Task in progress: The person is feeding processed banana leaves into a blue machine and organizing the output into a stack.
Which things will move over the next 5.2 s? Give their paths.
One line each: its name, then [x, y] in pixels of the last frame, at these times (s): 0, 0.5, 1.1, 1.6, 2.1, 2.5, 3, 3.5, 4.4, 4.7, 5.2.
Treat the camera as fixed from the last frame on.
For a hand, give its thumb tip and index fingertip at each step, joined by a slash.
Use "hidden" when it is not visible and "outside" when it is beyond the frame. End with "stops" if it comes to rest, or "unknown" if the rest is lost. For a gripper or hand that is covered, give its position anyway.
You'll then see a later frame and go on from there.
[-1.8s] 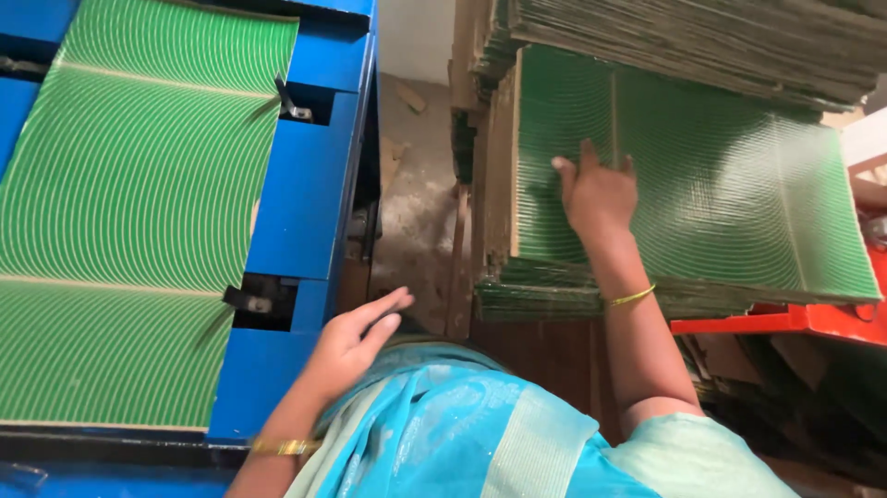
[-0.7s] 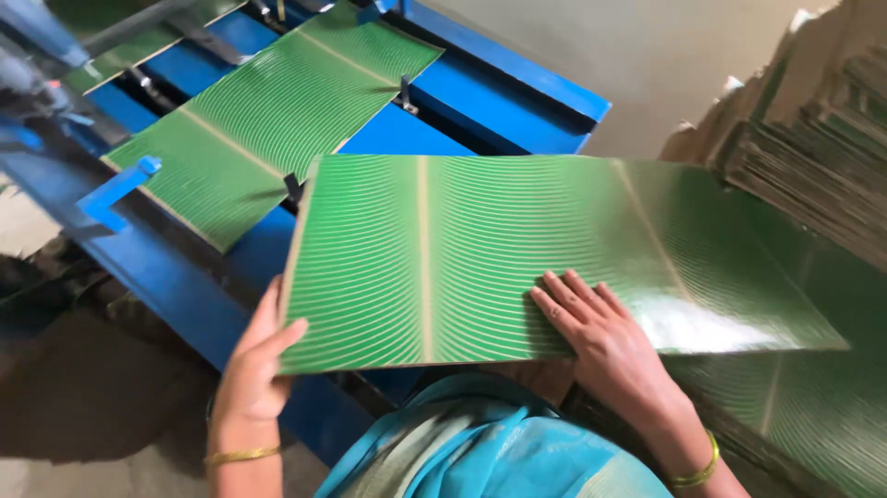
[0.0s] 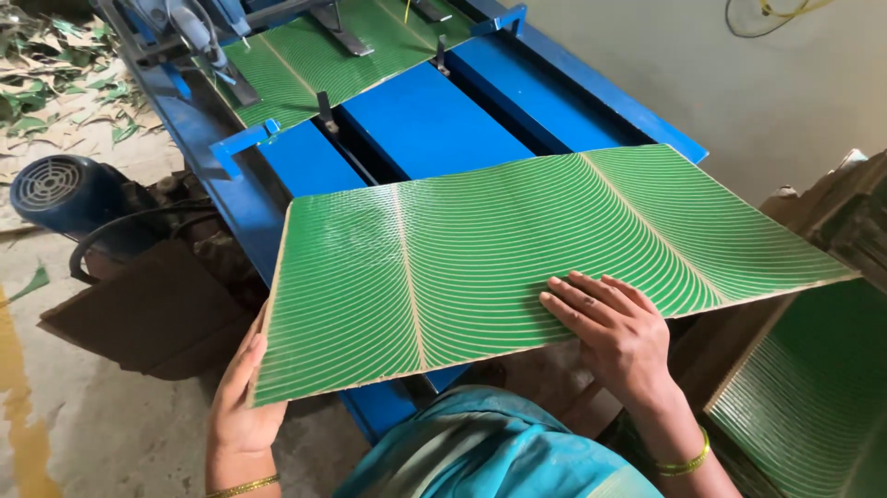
green leaf-print sheet: [510, 260] [542, 253] [532, 234] [465, 154] [429, 161] [459, 169] [327, 61] stops
green leaf-print sheet: [825, 408] [825, 408] [825, 408] [825, 408] [825, 408] [825, 408] outside outside [532, 277] [517, 288] [536, 272]
left hand: [256, 338]/[284, 293] [313, 322]/[319, 279] [343, 330]/[334, 278] [333, 293]/[307, 247] [359, 290]/[366, 250] [376, 310]/[375, 294] [474, 311]/[478, 282] [593, 351]/[602, 347] [309, 344]/[322, 319] [311, 349]/[326, 330] [352, 344]/[367, 328]
right hand: [574, 316]/[543, 289] [607, 324]/[578, 289] [624, 297]/[599, 255] [568, 183]/[540, 141] [500, 206]/[462, 178] [509, 249]/[498, 228] [867, 383]/outside [717, 367]/[759, 353] [594, 369]/[555, 307] [588, 344]/[561, 296] [622, 331]/[591, 283]

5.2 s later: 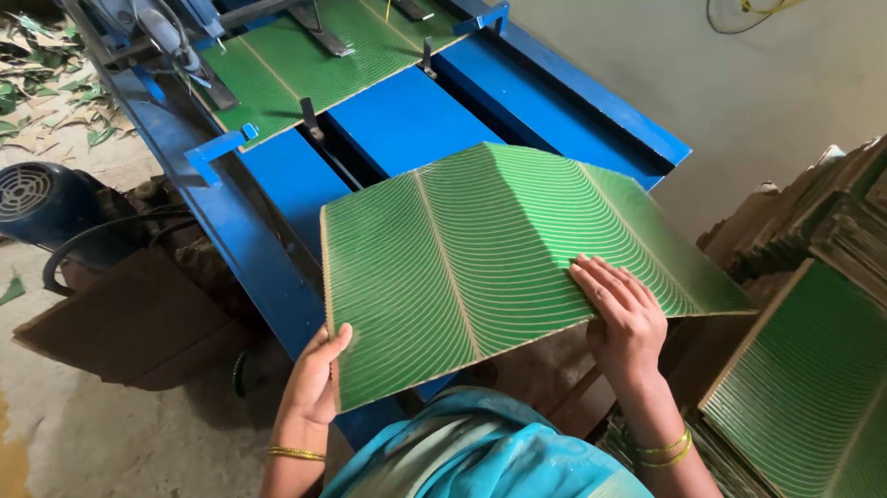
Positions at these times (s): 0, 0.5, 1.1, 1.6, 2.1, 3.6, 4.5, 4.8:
green leaf-print sheet: [520, 249] [507, 255] [488, 247] [481, 211] [420, 168] [305, 54] stops
green leaf-print sheet: hidden hidden outside outside outside outside outside [814, 407]
left hand: [346, 329]/[360, 314] [319, 340]/[340, 309] [304, 347]/[322, 309] [300, 334]/[317, 293] [315, 318]/[294, 284] [435, 322]/[444, 287] [512, 334]/[537, 310] [547, 291]/[576, 278]
right hand: [605, 310]/[575, 264] [603, 305]/[576, 264] [597, 297]/[574, 256] [592, 252]/[561, 215] [499, 185]/[473, 166] [738, 386]/[820, 335] [701, 394]/[713, 364] [542, 432]/[518, 388]

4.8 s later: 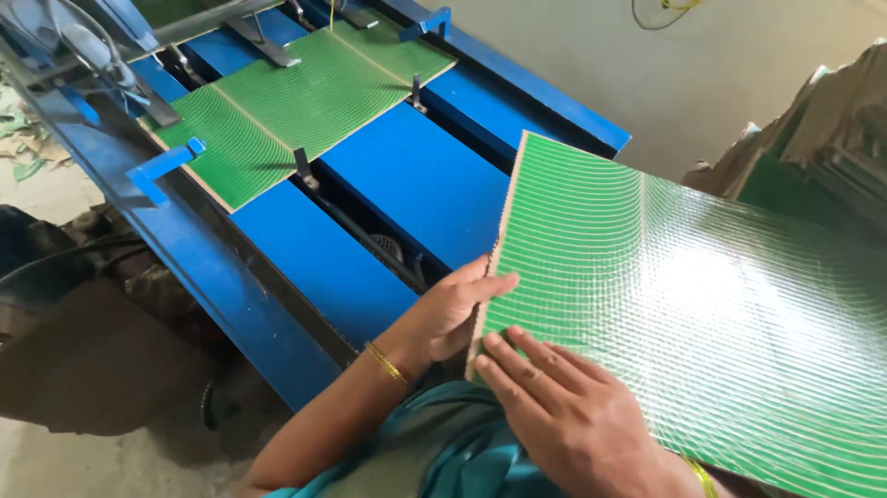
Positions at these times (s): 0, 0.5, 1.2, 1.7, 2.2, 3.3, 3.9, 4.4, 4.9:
green leaf-print sheet: [735, 325] [462, 228] [415, 236] [460, 244] [452, 216] [397, 202] [249, 59] stops
green leaf-print sheet: hidden [782, 303] [782, 303] [782, 303] [782, 303] [782, 303] outside outside outside
left hand: [510, 264]/[536, 253] [184, 319]/[208, 278] [261, 341]/[266, 305] [300, 330]/[308, 291] [289, 333]/[296, 299] [306, 313]/[317, 305] [364, 310]/[396, 291] [366, 330]/[397, 310] [427, 349]/[449, 316]
right hand: [512, 392]/[487, 352] [518, 346]/[489, 280] [516, 280]/[486, 244] [560, 287]/[532, 246] [559, 242]/[529, 206] [467, 271]/[452, 251] [696, 356]/[731, 303] [705, 356]/[728, 317] [816, 314]/[815, 290]

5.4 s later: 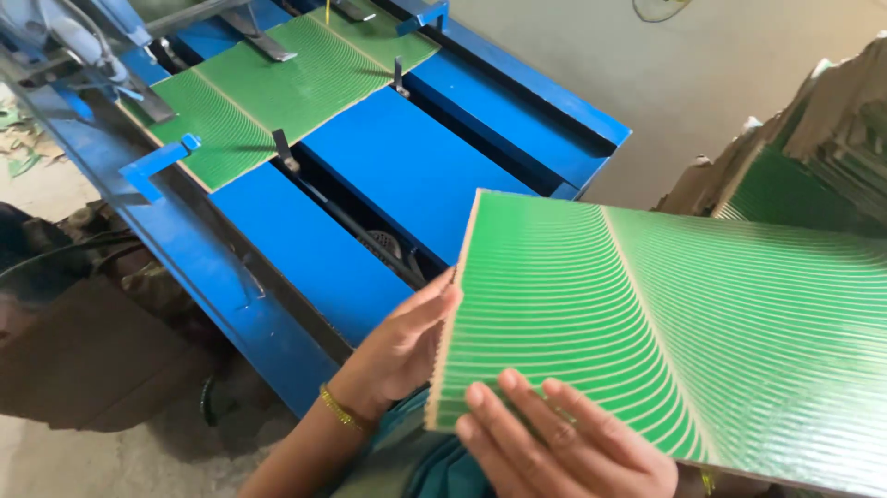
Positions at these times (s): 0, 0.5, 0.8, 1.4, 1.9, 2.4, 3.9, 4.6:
green leaf-print sheet: [735, 339] [557, 261] [444, 217] [441, 233] [439, 209] [387, 174] [258, 83] [258, 83]
green leaf-print sheet: [804, 194] [804, 194] [804, 194] [804, 194] [804, 194] [804, 194] [827, 354] [655, 323]
left hand: [447, 282]/[484, 260] [278, 342]/[309, 307] [201, 390]/[217, 333] [309, 343]/[314, 314] [278, 340]/[274, 310] [312, 353]/[305, 317] [445, 327]/[456, 293] [350, 359]/[365, 300]
right hand: [515, 435]/[492, 407] [484, 433]/[462, 402] [526, 284]/[497, 240] [541, 257]/[541, 231] [526, 238]/[510, 214] [460, 182]/[433, 167] [564, 388]/[553, 325] outside

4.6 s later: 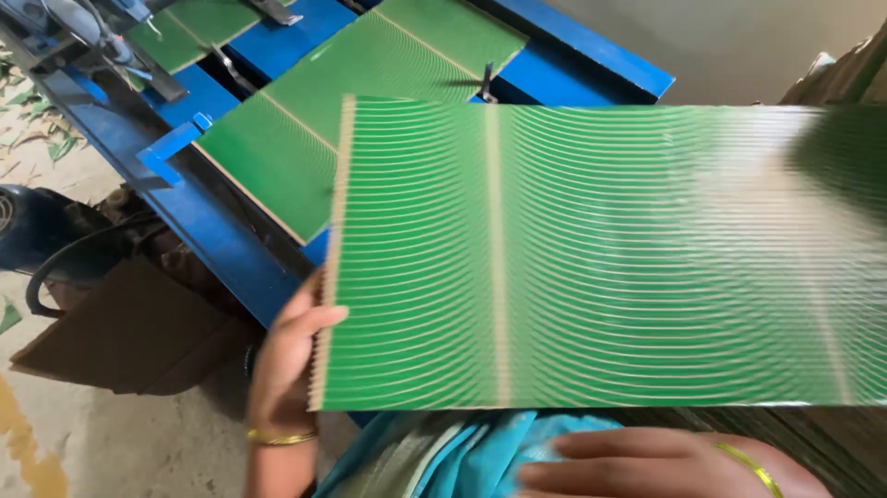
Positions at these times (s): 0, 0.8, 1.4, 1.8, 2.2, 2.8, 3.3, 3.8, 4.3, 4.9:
green leaf-print sheet: [638, 256] [421, 189] [414, 194] [358, 204] [391, 175] [357, 114] [392, 152] [405, 169] [440, 121] [440, 121]
left hand: [341, 310]/[357, 254] [193, 336]/[196, 285] [198, 327]/[206, 286] [201, 390]/[186, 330] [265, 334]/[260, 288] [245, 236]/[228, 205] [338, 265]/[326, 239] [372, 293]/[357, 287] [367, 289]/[360, 257] [429, 295]/[428, 259]
right hand: outside/[549, 485] [603, 459]/[577, 450] [522, 255]/[494, 208] [486, 218]/[478, 181] [528, 187]/[504, 162] [473, 84]/[441, 64] [483, 166]/[451, 146] [502, 217]/[478, 194] outside outside/[881, 277]

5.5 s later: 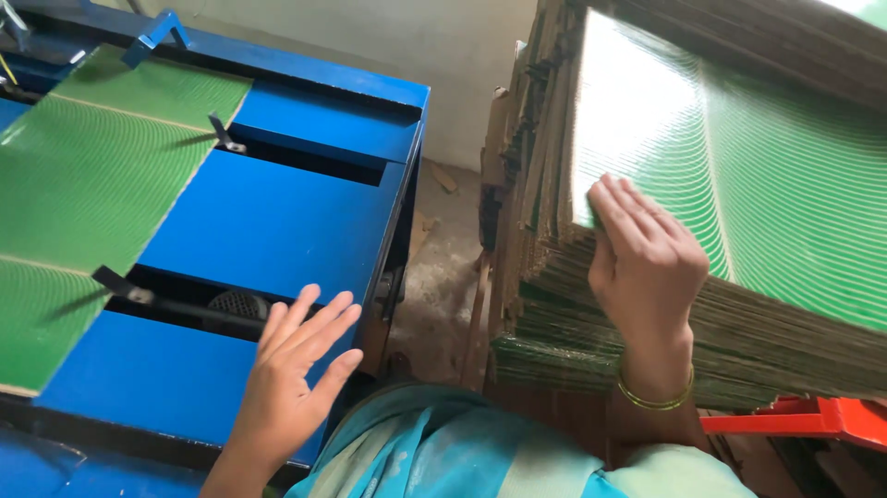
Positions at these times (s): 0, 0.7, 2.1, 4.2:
green leaf-print sheet: [755, 173] [482, 220] [106, 290] outside
left hand: [354, 350]/[352, 306] [280, 318]/[311, 258] outside unknown
right hand: [607, 209]/[601, 188] [384, 437]/[333, 410] [282, 287]/[268, 299] outside

